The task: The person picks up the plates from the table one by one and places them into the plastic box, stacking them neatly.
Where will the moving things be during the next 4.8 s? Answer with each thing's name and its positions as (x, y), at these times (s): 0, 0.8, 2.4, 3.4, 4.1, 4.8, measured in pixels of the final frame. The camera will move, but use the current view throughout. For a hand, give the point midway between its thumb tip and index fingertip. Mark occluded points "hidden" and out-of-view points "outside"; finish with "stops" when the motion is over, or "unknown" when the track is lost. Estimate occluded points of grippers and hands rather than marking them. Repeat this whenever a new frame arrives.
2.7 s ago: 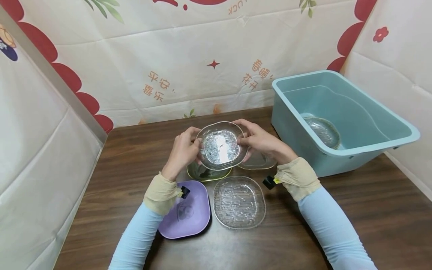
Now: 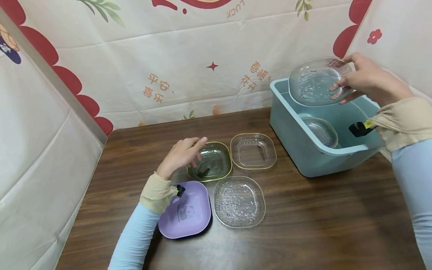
clear textured plate: (321, 83) (317, 120) (319, 131) stops
right hand: (345, 73) (333, 107) (334, 118) (331, 99) (268, 105) (252, 131)

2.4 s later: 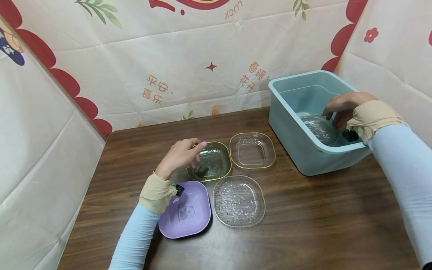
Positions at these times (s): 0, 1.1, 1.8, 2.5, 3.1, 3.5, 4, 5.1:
left hand: (213, 146) (215, 148) (211, 145) (211, 146) (211, 146) (202, 152) (178, 174) (180, 192)
right hand: (333, 117) (329, 98) (267, 106) (251, 131) (254, 135) stops

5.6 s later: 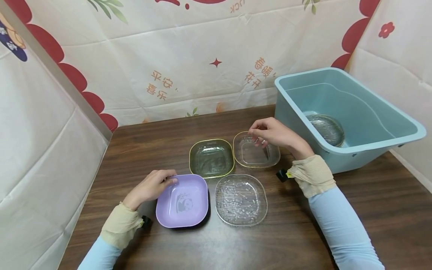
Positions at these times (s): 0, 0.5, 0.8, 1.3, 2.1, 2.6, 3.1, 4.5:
purple plastic plate: (182, 201) (187, 195) (195, 183) (212, 164) (229, 156) (230, 155) (231, 155) (255, 128)
left hand: (184, 183) (188, 176) (195, 164) (206, 148) (221, 140) (222, 138) (222, 139) (220, 133)
right hand: (256, 134) (256, 134) (256, 135) (252, 134) (244, 143) (244, 145) (244, 144) (272, 115)

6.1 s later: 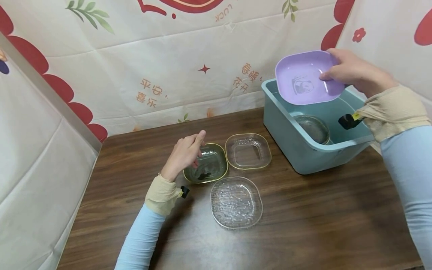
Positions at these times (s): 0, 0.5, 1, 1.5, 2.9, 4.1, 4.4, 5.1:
purple plastic plate: (310, 77) (308, 101) (307, 118) (304, 122) stops

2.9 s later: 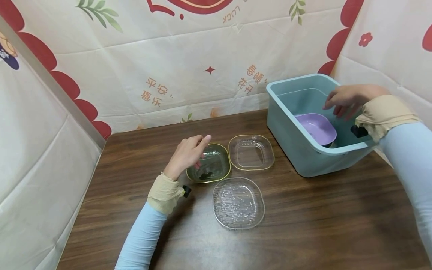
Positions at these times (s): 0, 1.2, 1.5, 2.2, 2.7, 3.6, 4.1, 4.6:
green translucent gold-rimmed plate: (209, 164) (209, 164) (209, 164) (209, 164) (209, 164) (208, 162) (204, 156) (204, 150)
left hand: (216, 144) (209, 140) (209, 140) (208, 143) (204, 148) (199, 156) (196, 146) (194, 139)

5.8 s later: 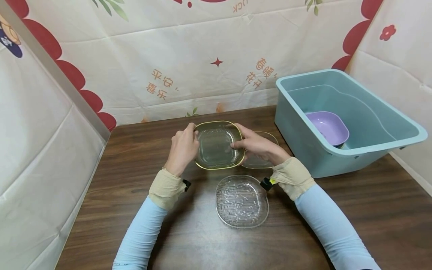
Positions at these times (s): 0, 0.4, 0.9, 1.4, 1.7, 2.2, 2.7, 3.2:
green translucent gold-rimmed plate: (219, 145) (221, 143) (229, 134) (232, 132) (231, 127) (243, 106) (271, 86) hidden
right hand: (235, 136) (238, 134) (249, 125) (250, 123) (252, 117) (265, 96) (292, 77) unknown

